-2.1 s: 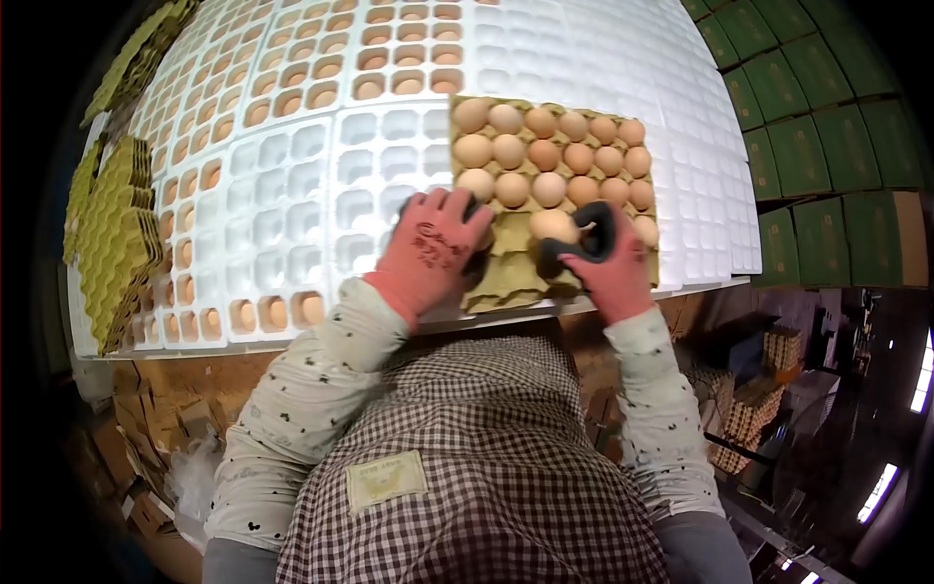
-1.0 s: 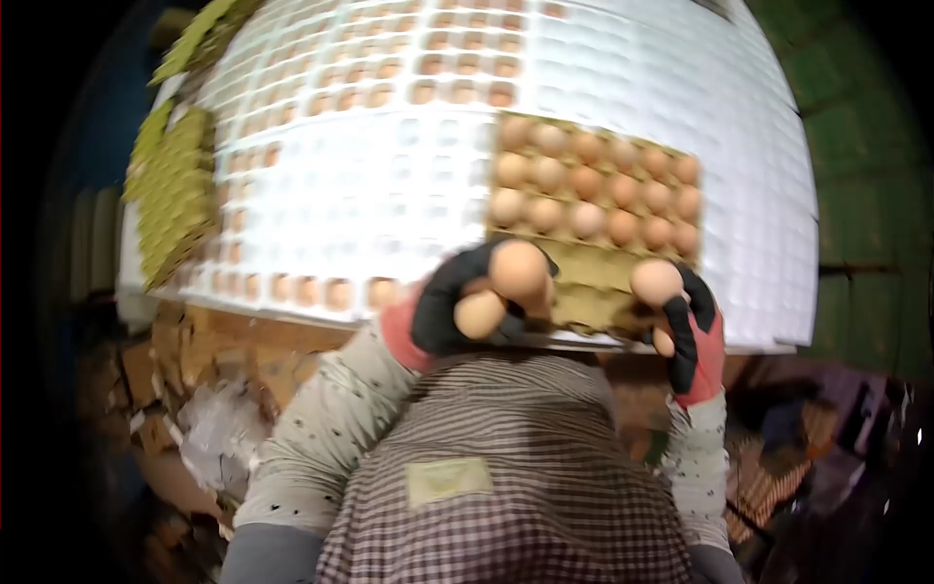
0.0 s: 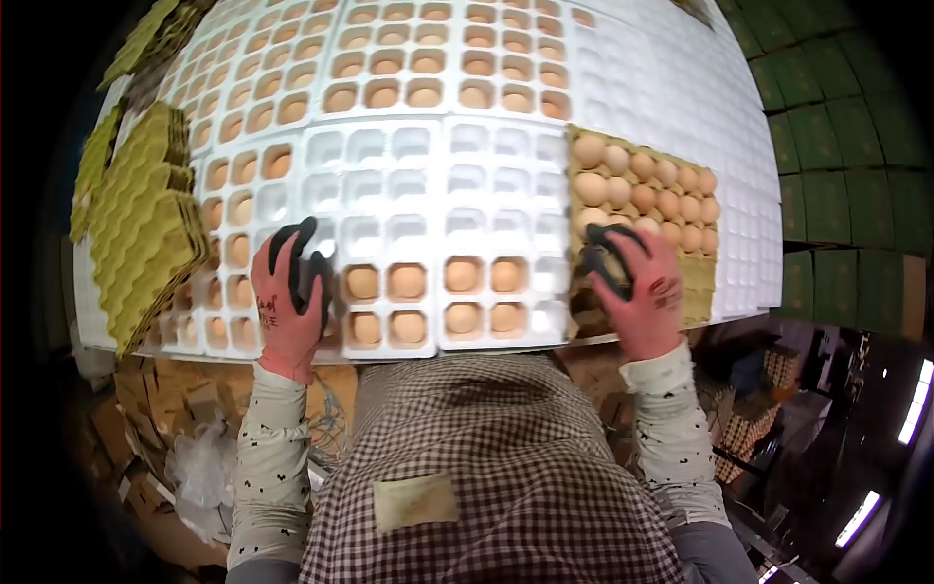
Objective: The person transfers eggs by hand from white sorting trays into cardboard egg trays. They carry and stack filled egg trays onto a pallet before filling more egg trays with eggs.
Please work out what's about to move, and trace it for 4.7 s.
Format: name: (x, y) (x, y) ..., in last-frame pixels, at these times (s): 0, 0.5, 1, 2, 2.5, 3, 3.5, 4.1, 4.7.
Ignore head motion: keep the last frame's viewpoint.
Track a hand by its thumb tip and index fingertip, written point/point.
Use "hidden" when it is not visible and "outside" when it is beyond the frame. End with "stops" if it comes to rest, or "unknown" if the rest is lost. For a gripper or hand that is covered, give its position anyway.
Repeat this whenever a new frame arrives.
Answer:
handful of brown eggs: (598, 222) (602, 208) (514, 215) (364, 238) stops
handful of brown eggs: (692, 238) (722, 256) (686, 236) (570, 230) (486, 230) stops
handful of brown eggs: hidden hidden hidden hidden hidden (597, 192) (626, 195) (565, 164) (499, 137)
handful of brown eggs: hidden hidden hidden hidden hidden hidden (695, 211) (685, 208) (641, 215)
left hand: (311, 277)/(299, 233) (642, 223)/(631, 183) (671, 251)/(684, 223) (284, 227)/(270, 188) (415, 277)/(404, 208) (593, 222)/(617, 170) (641, 242)/(654, 185) (673, 220)/(688, 194) (515, 160)/(490, 114)
right hand: (588, 278)/(603, 234) (745, 263)/(736, 238) (701, 272)/(706, 227) (458, 260)/(441, 212) (663, 238)/(691, 191) (651, 224)/(657, 183) (714, 230)/(722, 196) (692, 234)/(700, 198) (662, 242)/(672, 194)

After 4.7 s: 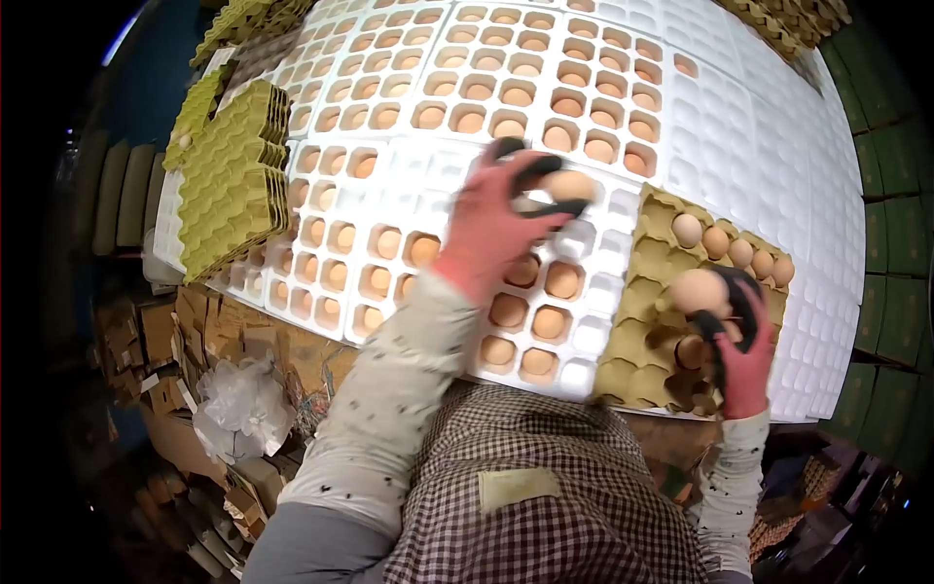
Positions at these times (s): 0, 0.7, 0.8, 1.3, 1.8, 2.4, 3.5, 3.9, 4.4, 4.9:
single brown egg: (690, 352) (690, 352) (692, 352) (702, 354) (729, 327) (753, 332) (687, 346) (687, 346) hidden hidden
handful of brown eggs: (566, 187) (438, 211) (438, 211) hidden hidden hidden hidden hidden hidden hidden
handful of brown eggs: (700, 295) (538, 229) (551, 233) (551, 233) (551, 233) (551, 233) (551, 233) (551, 233) (551, 233) hidden
handful of brown eggs: (700, 237) (700, 237) (700, 237) (700, 237) (700, 237) (700, 237) (700, 237) (696, 219) (425, 151) hidden
handful of brown eggs: (763, 263) (763, 263) (763, 263) (763, 263) (761, 261) (744, 254) (747, 255) (779, 321) (682, 312) (536, 183)
left hand: (567, 217)/(552, 164) (360, 196)/(354, 165) (376, 198)/(372, 158) (687, 376)/(710, 331) (731, 356)/(746, 300) (775, 375)/(762, 298) (704, 310)/(726, 245) (721, 213)/(721, 200) (448, 166)/(416, 129) (459, 169)/(459, 135)
right hand: (709, 331)/(733, 282) (551, 261)/(542, 228) (642, 258)/(656, 212) (777, 291)/(790, 257) (767, 282)/(775, 244) (741, 279)/(756, 240) (744, 277)/(761, 241) (795, 310)/(770, 287) (682, 306)/(666, 276) (560, 219)/(544, 167)

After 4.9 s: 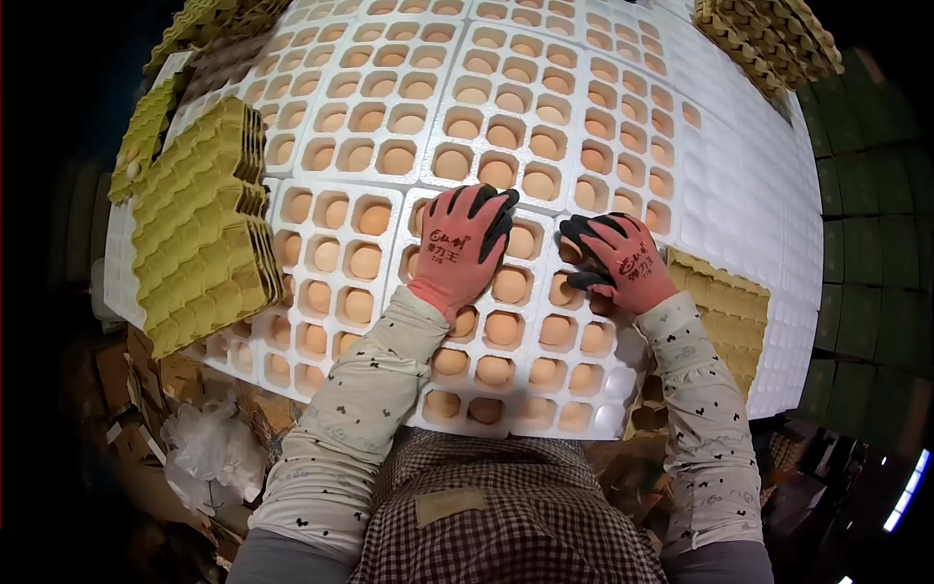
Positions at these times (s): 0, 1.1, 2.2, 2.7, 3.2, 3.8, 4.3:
olive cardboard egg tray: (712, 333) (495, 199) (165, 228) (299, 297) hidden hidden hidden
left hand: (504, 236)/(507, 199) (196, 440)/(139, 367) (135, 285)/(137, 261) unknown
right hand: (594, 282)/(585, 233) (656, 321)/(662, 295) (220, 292)/(248, 237) unknown

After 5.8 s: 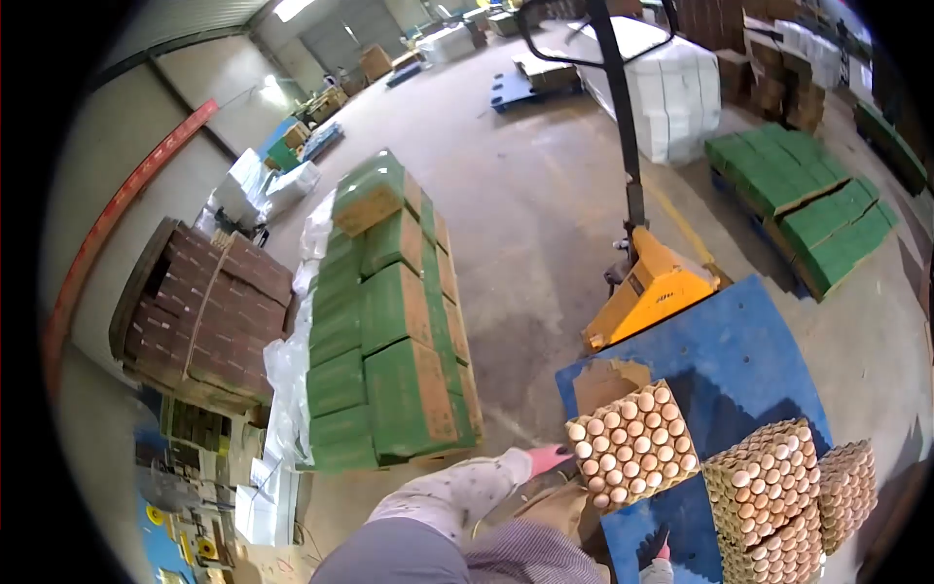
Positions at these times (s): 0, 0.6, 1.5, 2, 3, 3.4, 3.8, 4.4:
stack of filled egg trays: (632, 445) (631, 453) outside hidden hidden hidden hidden hidden
left hand: (573, 456)/(574, 449) (630, 391)/(633, 403) outside unknown
right hand: (666, 525)/(655, 524) (657, 509)/(646, 504) outside unknown

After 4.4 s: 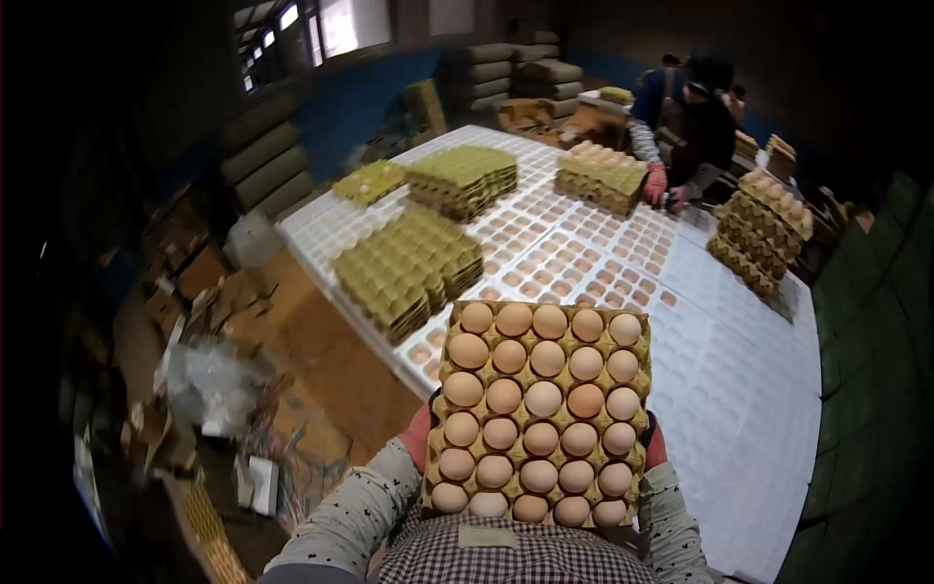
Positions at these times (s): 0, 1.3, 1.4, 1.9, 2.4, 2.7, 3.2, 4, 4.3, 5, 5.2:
stack of filled egg trays: (540, 415) (489, 294) stops
handful of brown eggs: hidden (400, 303) (392, 285) (415, 285) (417, 268) (442, 352) (542, 426) (545, 419) (545, 419) hidden hidden
handful of brown eggs: hidden (495, 344) (517, 339) (437, 298) (514, 334) (645, 469) (573, 454) (567, 438) (582, 425) hidden hidden
handful of brown eggs: hidden hidden hidden hidden hidden hidden hidden hidden hidden (546, 314) (486, 306)
left hand: (445, 393)/(473, 393) (383, 306)/(398, 275) (381, 279)/(391, 257) (393, 283)/(407, 258) (396, 277)/(415, 248) (430, 353)/(469, 307) (531, 446)/(556, 420) (404, 362)/(428, 336) (368, 265)/(382, 265) (408, 230)/(421, 223) (412, 240)/(425, 226)
right hand: (623, 424)/(622, 406) (479, 357)/(505, 323) (489, 337)/(521, 323) (431, 321)/(451, 290) (517, 322)/(524, 319) (665, 452)/(649, 453) (569, 475)/(585, 445) (585, 404)/(606, 381) (567, 439)/(587, 416) (522, 306)/(550, 298) (473, 314)/(493, 282)

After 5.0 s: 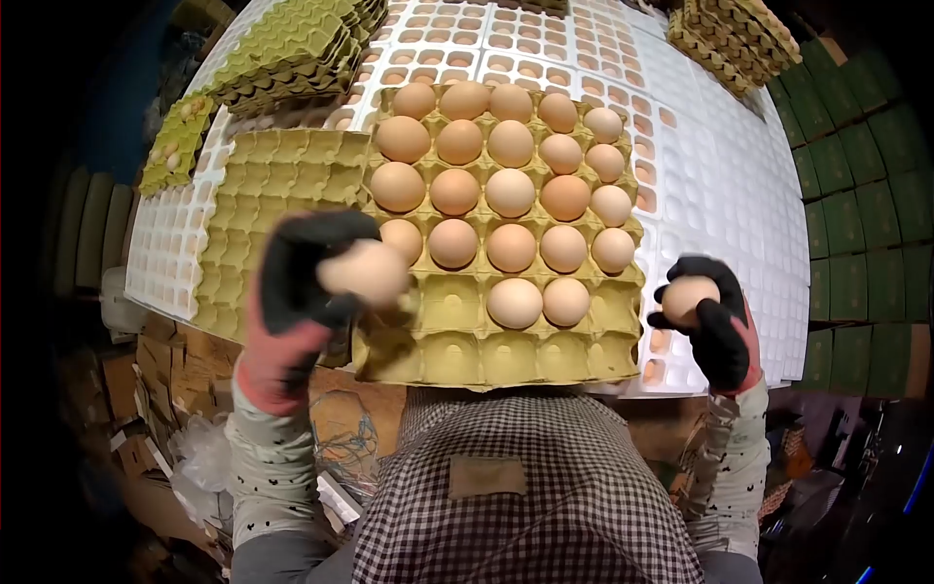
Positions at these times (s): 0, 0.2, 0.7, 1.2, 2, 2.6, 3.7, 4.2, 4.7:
handful of brown eggs: (365, 273) (392, 252) (447, 213) (743, 322) (660, 261) (660, 261) (660, 261) hidden hidden
handful of brown eggs: (689, 301) (565, 300) (674, 325) (707, 290) (681, 279) (681, 279) (681, 279) (681, 279) hidden
handful of brown eggs: hidden hidden hidden hidden hidden (327, 198) (720, 433) hidden hidden
handful of brown eggs: hidden hidden hidden hidden hidden (700, 245) (782, 338) (760, 348) (740, 357)
left hand: (362, 308)/(350, 233) (361, 285)/(352, 221) (421, 290)/(460, 222) (721, 360)/(734, 317) (751, 331)/(770, 305) (371, 207)/(371, 140) (715, 440)/(724, 399) (702, 355)/(707, 335) (712, 395)/(734, 361)
right hand: (672, 319)/(673, 260) (575, 345)/(583, 273) (708, 312)/(661, 275) (715, 307)/(725, 282) (703, 245)/(708, 225) (675, 255)/(661, 208) (779, 330)/(768, 315) (696, 371)/(706, 342) (689, 308)/(693, 292)

